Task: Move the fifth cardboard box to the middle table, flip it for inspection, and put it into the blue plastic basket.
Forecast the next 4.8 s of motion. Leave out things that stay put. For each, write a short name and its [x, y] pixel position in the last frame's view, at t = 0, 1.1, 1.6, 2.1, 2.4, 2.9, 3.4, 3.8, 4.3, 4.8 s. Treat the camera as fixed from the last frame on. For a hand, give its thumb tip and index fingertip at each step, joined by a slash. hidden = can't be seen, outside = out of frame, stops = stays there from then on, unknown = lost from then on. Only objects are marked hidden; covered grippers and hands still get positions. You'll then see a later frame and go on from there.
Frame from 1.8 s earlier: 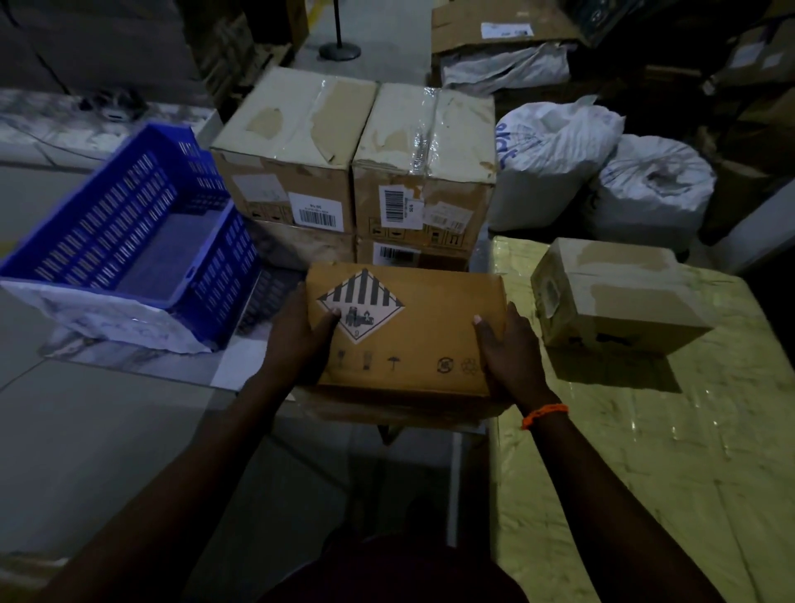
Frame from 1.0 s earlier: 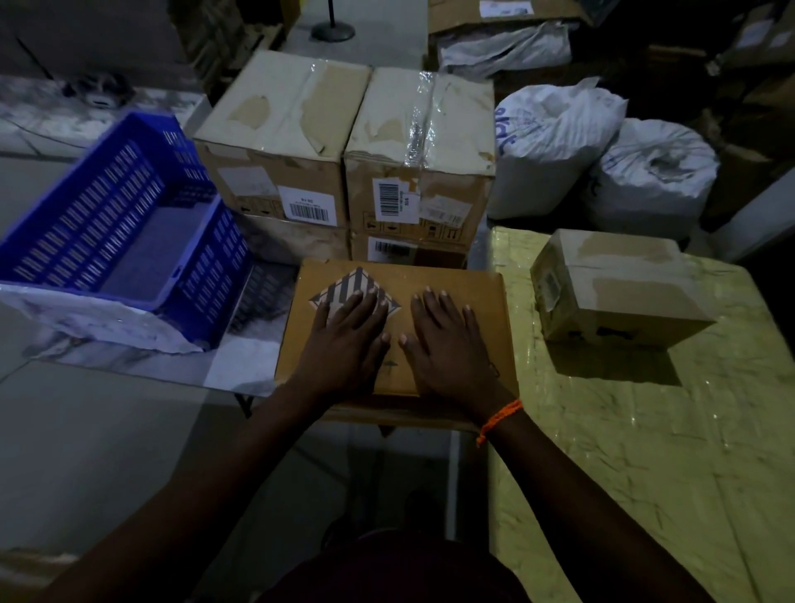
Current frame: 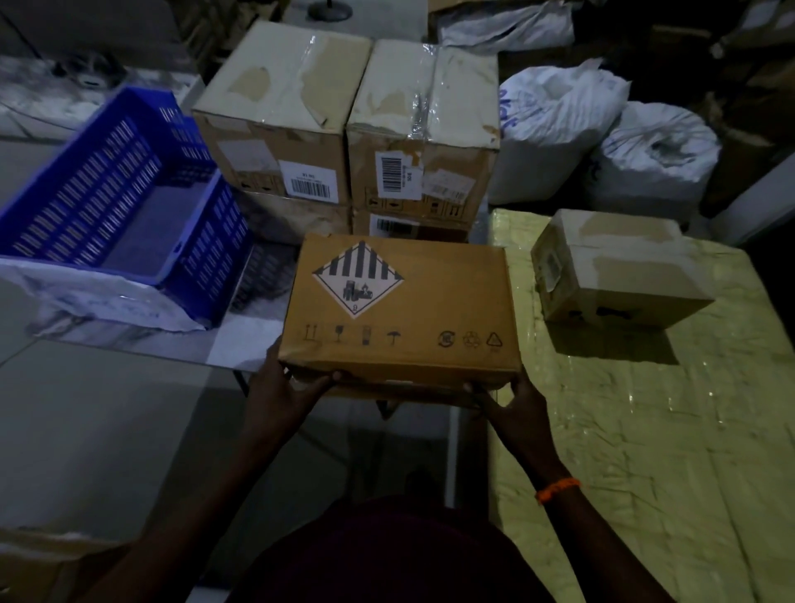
brown cardboard box with diamond hazard label: [400, 313] [394, 317] [394, 316] [395, 315] [393, 315] [342, 294] [310, 303] [374, 285] [377, 291] [382, 295]
left hand: [339, 375]/[306, 330] [386, 299]/[381, 265] [384, 311]/[379, 281] [373, 380]/[362, 325] [371, 381]/[351, 322] [259, 346]/[249, 296] [309, 356]/[221, 309] [273, 255]/[292, 258] [367, 247]/[360, 209] [373, 278]/[363, 234]
right hand: [465, 387]/[494, 351] [403, 297]/[424, 258] [404, 308]/[420, 271] [429, 366]/[439, 329] [460, 354]/[495, 319] [411, 250]/[427, 207] [387, 253]/[403, 244] [426, 251]/[441, 238] [382, 244]/[398, 207] [394, 260]/[402, 224]

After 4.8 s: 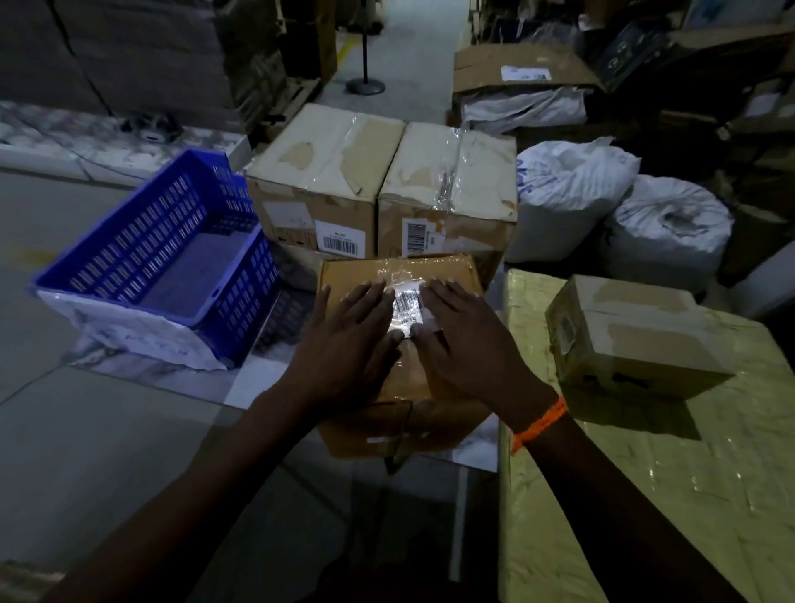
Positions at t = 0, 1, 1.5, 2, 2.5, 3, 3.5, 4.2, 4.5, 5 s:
brown cardboard box with diamond hazard label: [402, 352] [406, 354] [372, 403] [380, 440] [371, 404] [371, 405] [391, 345] [387, 352] [386, 359] [383, 364]
left hand: [397, 337]/[388, 294] [356, 320]/[345, 290] [271, 382]/[279, 363] [295, 395]/[316, 392] [308, 435]/[310, 411] [327, 350]/[332, 358] [281, 331]/[308, 322] [369, 344]/[370, 294] [377, 372]/[371, 306] [354, 402]/[369, 353]
right hand: [417, 321]/[425, 287] [468, 288]/[453, 288] [476, 386]/[474, 359] [438, 516]/[485, 446] [464, 484]/[449, 455] [414, 384]/[438, 356] [436, 421]/[472, 365] [409, 320]/[432, 283] [407, 332]/[429, 298] [397, 405]/[406, 355]

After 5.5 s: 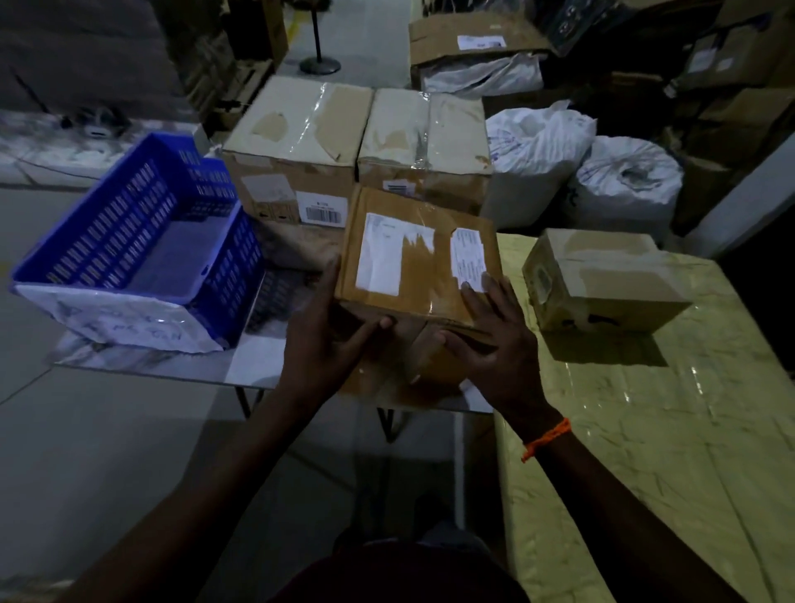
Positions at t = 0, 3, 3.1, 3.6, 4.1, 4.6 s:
brown cardboard box with diamond hazard label: [417, 292] hidden [52, 103] [135, 121] [168, 143] [161, 148]

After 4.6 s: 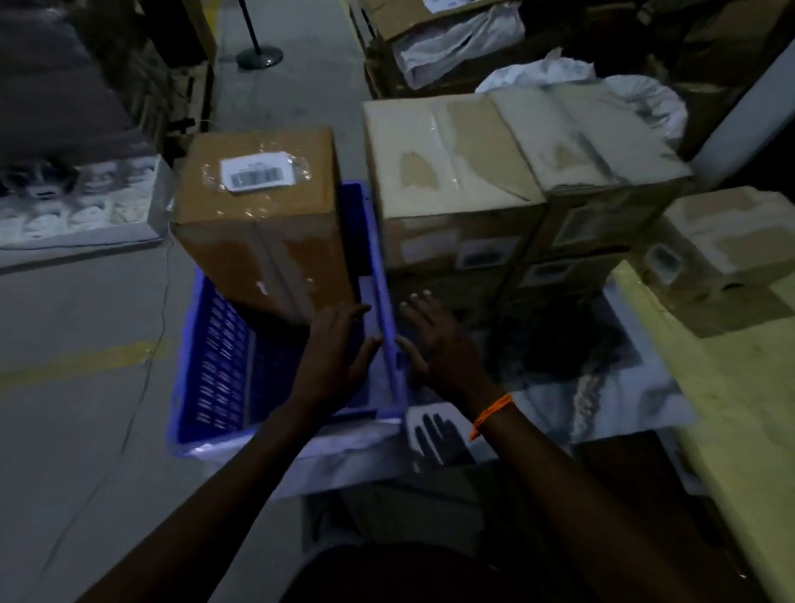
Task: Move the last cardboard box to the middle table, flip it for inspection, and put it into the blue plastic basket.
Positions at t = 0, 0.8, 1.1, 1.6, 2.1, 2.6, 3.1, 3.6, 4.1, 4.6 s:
torn tan PICO cardboard box: [720, 242] [720, 242] [720, 242] outside outside outside outside [753, 389] [694, 381] [700, 376]
left hand: [377, 332]/[365, 312] [645, 367]/[621, 348] [698, 315]/[677, 292] [719, 253]/[697, 234] [757, 281]/[731, 256] outside/[788, 299] [669, 455]/[625, 419] [634, 437]/[584, 413] [602, 357]/[560, 331] [589, 354]/[536, 330]
right hand: [402, 336]/[407, 306] [670, 369]/[692, 339] [703, 303]/[717, 269] [778, 312]/[777, 298] outside outside [767, 431]/[744, 376] [705, 397]/[683, 346] [627, 343]/[609, 307] [645, 328]/[634, 305]

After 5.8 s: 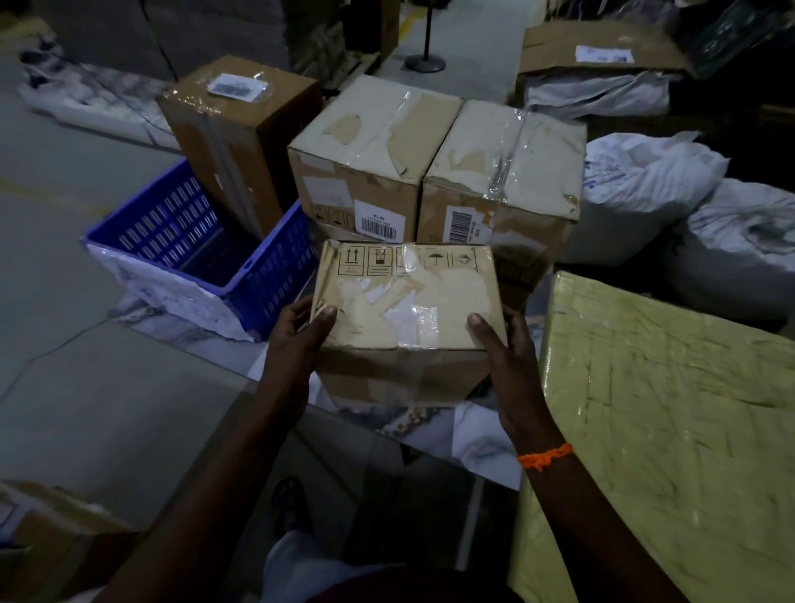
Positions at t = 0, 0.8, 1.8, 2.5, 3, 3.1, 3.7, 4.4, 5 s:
torn tan PICO cardboard box: [406, 320] [384, 368] [385, 396] [390, 336] [410, 337] [411, 337] [407, 343] [327, 326] [357, 345]
left hand: [329, 309]/[323, 298] [250, 368]/[296, 362] [321, 354]/[313, 344] [264, 301]/[303, 303] [322, 322]/[336, 322] [324, 320]/[335, 322] [319, 340]/[313, 310] [234, 363]/[241, 311] [237, 381]/[244, 348]
right hand: [471, 321]/[485, 304] [460, 405]/[464, 351] [437, 338]/[442, 335] [497, 311]/[478, 303] [508, 331]/[491, 323] [506, 333]/[490, 324] [501, 317]/[492, 309] [388, 327]/[398, 296] [434, 348]/[447, 320]

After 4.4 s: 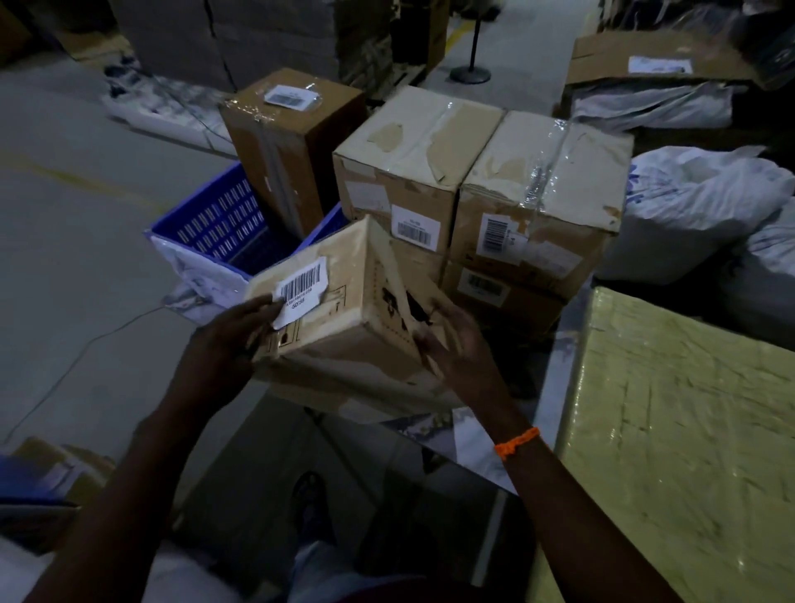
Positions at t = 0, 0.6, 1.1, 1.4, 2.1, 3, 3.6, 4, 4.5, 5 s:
torn tan PICO cardboard box: [358, 323] [385, 343] [442, 365] [446, 370] [429, 379] [437, 401] [464, 359] stops
left hand: [270, 352]/[280, 303] [272, 369]/[281, 338] [339, 384]/[349, 379] [350, 382]/[337, 342] [313, 388]/[327, 384] [332, 333]/[356, 339] [376, 361]/[364, 348] [395, 353]/[383, 309] [449, 360]/[447, 325] [425, 357]/[419, 316]
right hand: [416, 327]/[428, 299] [460, 353]/[475, 326] [516, 378]/[547, 333] [523, 379]/[551, 342] [540, 415]/[536, 381] [521, 359]/[524, 346] [544, 391]/[564, 365] [522, 365]/[547, 326] [465, 355]/[465, 323] [492, 359]/[506, 321]

